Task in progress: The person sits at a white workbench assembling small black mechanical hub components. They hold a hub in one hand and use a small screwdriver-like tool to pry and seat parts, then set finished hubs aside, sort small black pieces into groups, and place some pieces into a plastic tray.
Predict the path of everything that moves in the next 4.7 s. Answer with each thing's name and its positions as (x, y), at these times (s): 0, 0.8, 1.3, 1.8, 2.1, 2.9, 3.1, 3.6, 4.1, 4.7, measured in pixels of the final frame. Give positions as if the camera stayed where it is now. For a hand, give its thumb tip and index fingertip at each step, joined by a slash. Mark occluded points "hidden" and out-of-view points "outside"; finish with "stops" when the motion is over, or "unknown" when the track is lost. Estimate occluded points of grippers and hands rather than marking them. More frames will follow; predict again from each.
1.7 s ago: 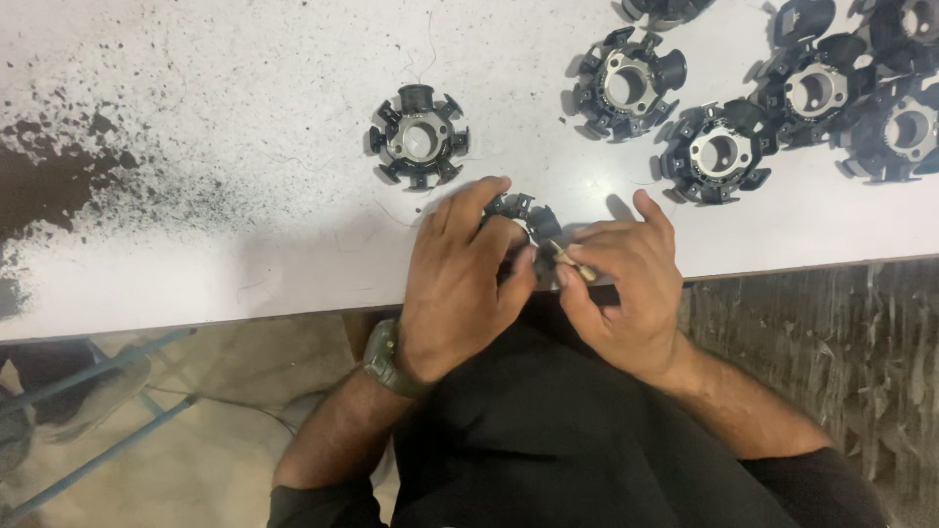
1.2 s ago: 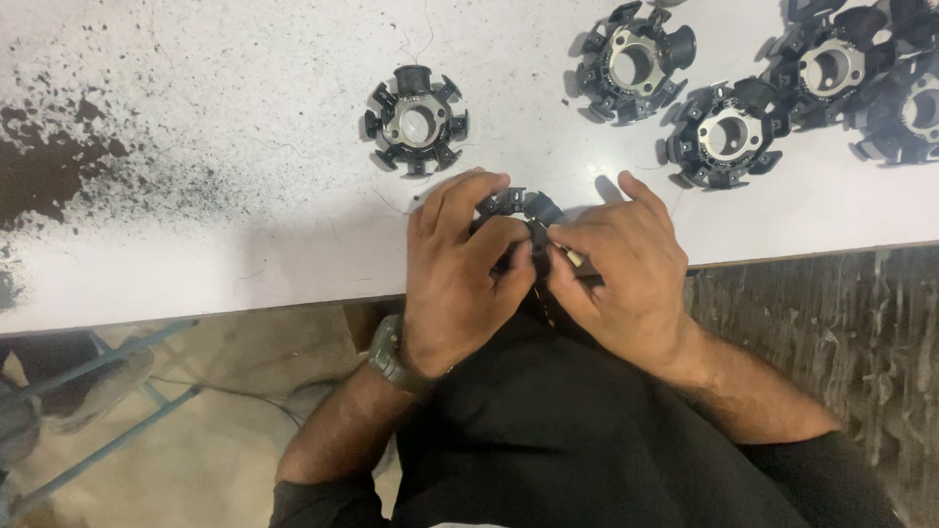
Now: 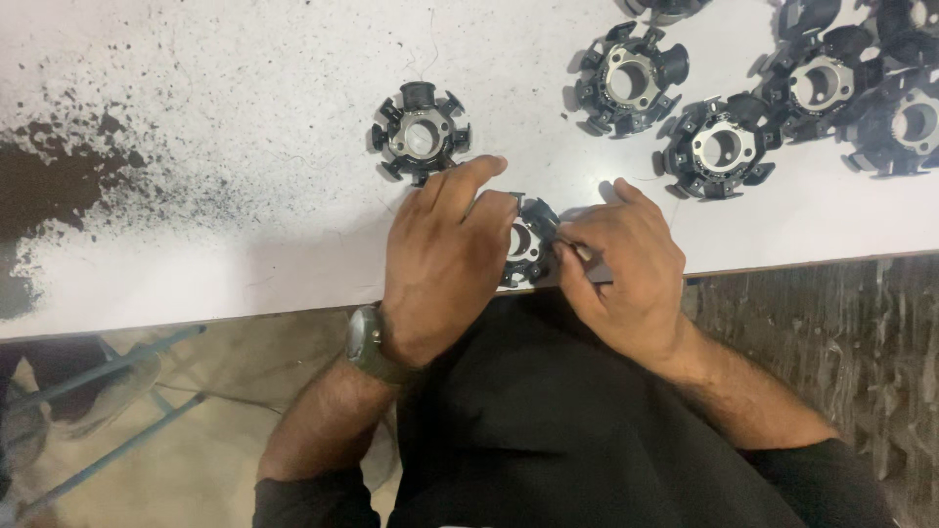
small blade with yellow taped handle: (572, 246) (570, 264) (562, 257) (552, 252) (540, 231) (607, 227) (565, 261) (547, 254) stops
left hand: (503, 215)/(504, 204) (509, 226)/(506, 210) (508, 234)/(505, 219) (508, 245)/(501, 220) (513, 256)/(498, 238) (536, 275)/(534, 235) (522, 257)/(500, 230) (502, 247)/(490, 234) (512, 242)/(497, 239) (499, 245)/(479, 234)
right hand: (563, 245)/(569, 231) (554, 256)/(562, 246) (551, 255)/(558, 243) (548, 255)/(554, 246) (552, 236)/(554, 225) (597, 231)/(613, 224) (558, 264)/(568, 253) (537, 255)/(540, 243) stops

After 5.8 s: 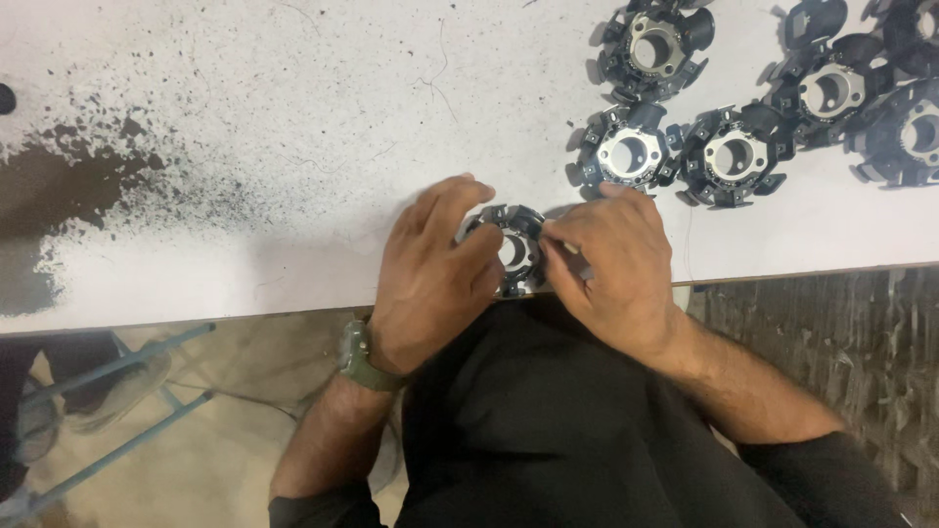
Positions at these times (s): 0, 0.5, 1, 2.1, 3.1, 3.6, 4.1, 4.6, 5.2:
black spoked hub with metal centre: (508, 251) (511, 256) (521, 262) (519, 264) (637, 154) (680, 103) outside hidden hidden
small blade with yellow taped handle: hidden hidden (547, 264) hidden (471, 135) stops
black spoked hub with metal centre: (653, 50) (653, 50) (653, 50) (653, 50) (653, 50) (653, 50) (653, 50) (901, 82) outside
black spoked hub with metal centre: (732, 157) (732, 157) (732, 157) (732, 157) (732, 157) (739, 114) outside hidden hidden
black spoked hub with metal centre: (918, 136) (918, 136) (918, 136) (918, 136) (923, 125) (835, 87) outside hidden hidden
left hand: (487, 248)/(487, 242) (508, 258)/(508, 239) (501, 259)/(497, 246) (501, 272)/(494, 265) (661, 193)/(669, 52) (685, 180)/(727, 10) outside (835, 155)/outside (870, 168)/outside
right hand: (551, 244)/(554, 229) (552, 243)/(555, 228) (546, 267)/(548, 258) (532, 264)/(533, 260) (821, 180)/(918, 137) (771, 158)/(837, 118) outside outside outside

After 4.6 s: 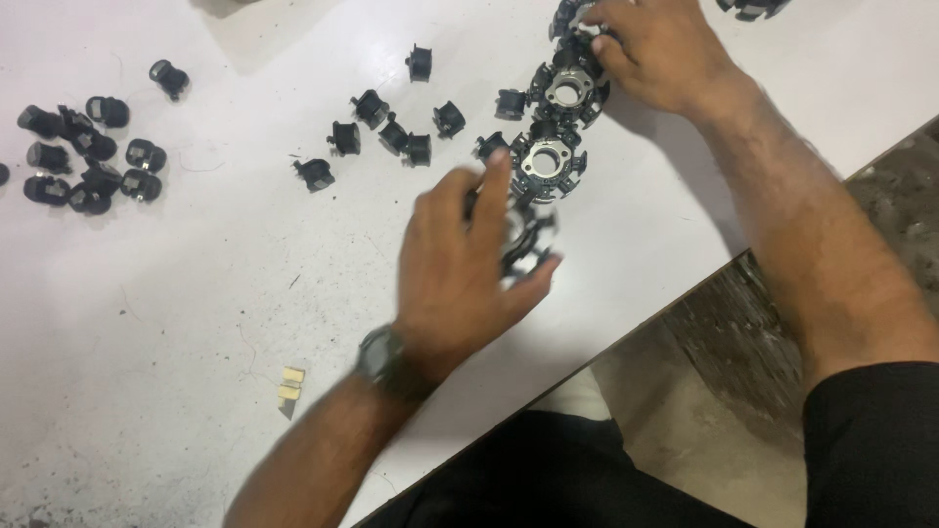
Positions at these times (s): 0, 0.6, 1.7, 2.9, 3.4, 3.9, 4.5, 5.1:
small blade with yellow taped handle: (291, 389) (291, 389) (294, 366) (301, 296) outside (486, 318) (467, 346) (429, 395)
black spoked hub with metal centre: (514, 235) (573, 203) hidden hidden hidden hidden hidden hidden
black spoked hub with metal centre: (568, 92) (632, 95) hidden hidden hidden hidden hidden hidden
black spoked hub with metal centre: (587, 23) (656, 69) hidden hidden hidden hidden hidden hidden
small black coil bobbin: hidden hidden hidden hidden hidden hidden (373, 394) (414, 430)
small black coil bobbin: hidden hidden hidden hidden hidden (335, 357) (356, 347) (356, 347)
left hand: (544, 265)/(496, 166) (592, 244)/(570, 147) (339, 402)/(283, 356) outside (47, 429)/(5, 414) (361, 378)/(332, 328) (396, 387)/(361, 375) (429, 458)/(410, 426)
right hand: (594, 43)/(589, 23) (639, 142)/(650, 96) (472, 220)/(483, 72) (315, 297)/(310, 279) outside (495, 325)/(502, 295) (486, 363)/(470, 359) (442, 447)/(427, 408)

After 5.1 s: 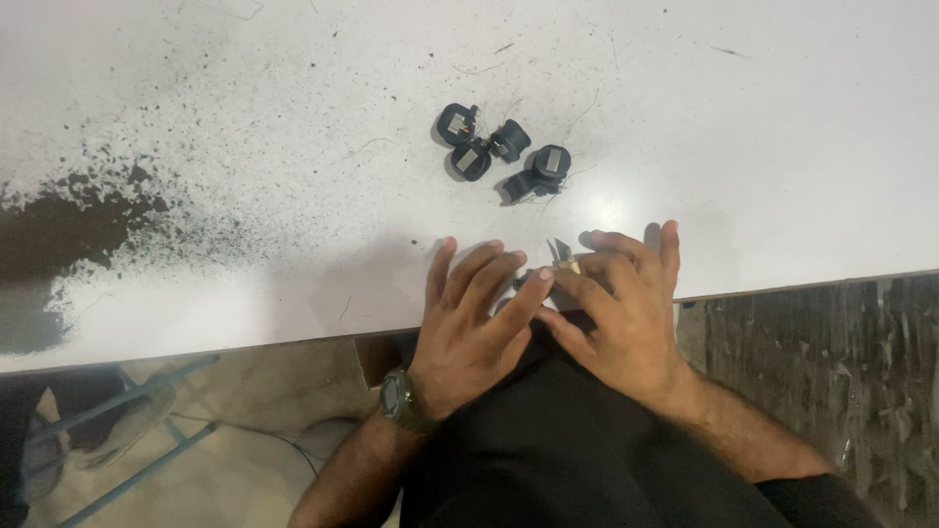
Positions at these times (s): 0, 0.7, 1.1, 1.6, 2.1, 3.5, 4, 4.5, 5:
small blade with yellow taped handle: (565, 258) (577, 307) (564, 314) (558, 314) (551, 313) (562, 248) (563, 253) (571, 320) (619, 289)
small black coil bobbin: (531, 285) (529, 275) (530, 274) (526, 276) (527, 277) (534, 272) (537, 279) (533, 282) (577, 240)
left hand: (529, 317)/(542, 276) (523, 293)/(520, 285) (528, 294)/(521, 283) (518, 299)/(515, 295) (526, 298)/(522, 294) (513, 289)/(504, 280) (517, 288)/(508, 276) (529, 294)/(518, 292) (540, 258)/(531, 258)
right hand: (544, 314)/(556, 269) (573, 313)/(590, 301) (556, 314)/(563, 309) (549, 312)/(555, 306) (546, 315)/(551, 311) (538, 295)/(551, 261) (542, 302)/(555, 271) (562, 316)/(569, 306) (606, 269)/(612, 256)

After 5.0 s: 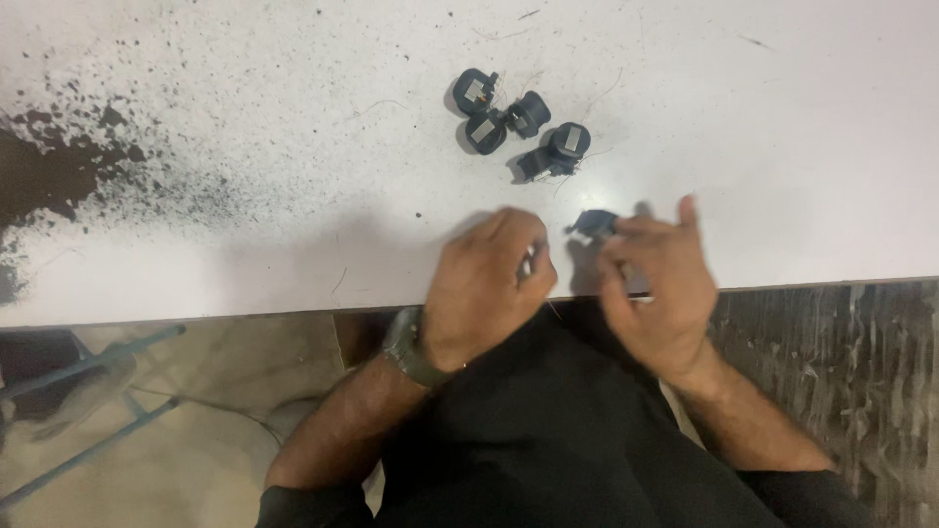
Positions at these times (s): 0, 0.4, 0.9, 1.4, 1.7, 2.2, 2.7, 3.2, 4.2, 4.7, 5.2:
small blade with yellow taped handle: (624, 279) (623, 219) (575, 223) (580, 240) (590, 241) (574, 304) (564, 296) (559, 304) (574, 234) stops
small black coil bobbin: (594, 224) (778, 61) stops
small black coil bobbin: (534, 163) (550, 211) (543, 251) (551, 262) (557, 262) (549, 259) (551, 263) (545, 260) (551, 260) stops
left hand: (547, 242)/(538, 241) (536, 234)/(535, 191) (534, 284)/(520, 230) (510, 293)/(507, 286) (542, 284)/(544, 263) (531, 284)/(528, 277) (539, 291)/(535, 284) (528, 279)/(524, 274) (514, 274)/(508, 257) (524, 276)/(531, 262) (513, 276)/(512, 270)
right hand: (611, 258)/(620, 245) (600, 271)/(604, 240) (553, 278)/(562, 242) (555, 286)/(576, 259) (556, 284)/(577, 255) (564, 304)/(576, 293) (559, 299)/(567, 293) (556, 307)/(559, 308) (549, 282)/(565, 249) (547, 281)/(566, 252) (546, 286)/(564, 257)

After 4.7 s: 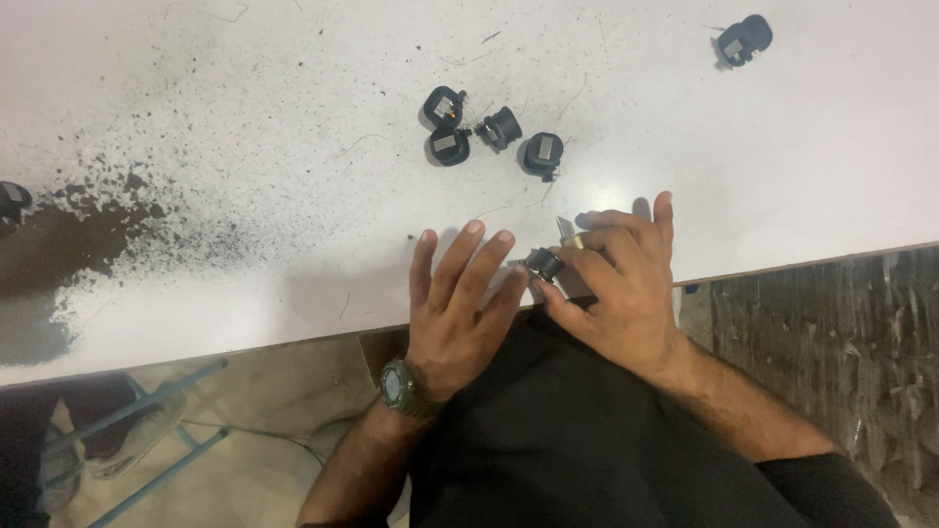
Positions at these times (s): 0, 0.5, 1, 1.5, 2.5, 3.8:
small blade with yellow taped handle: (571, 235) (571, 240) (573, 239) (580, 308) (627, 200) (567, 105)
small black coil bobbin: (543, 264) (544, 267) (543, 269) (552, 269) (729, 79) (729, 79)
small black coil bobbin: (543, 153) (543, 153) (543, 153) (543, 153) (541, 154) (492, 241)
left hand: (520, 282)/(524, 268) (509, 283)/(507, 278) (517, 278)/(509, 262) (533, 290)/(522, 284) (556, 167)/(519, 155) (490, 265)/(482, 228)
right hand: (546, 284)/(560, 254) (545, 289)/(558, 259) (548, 290)/(561, 260) (565, 305)/(571, 294) (643, 239)/(620, 221) outside

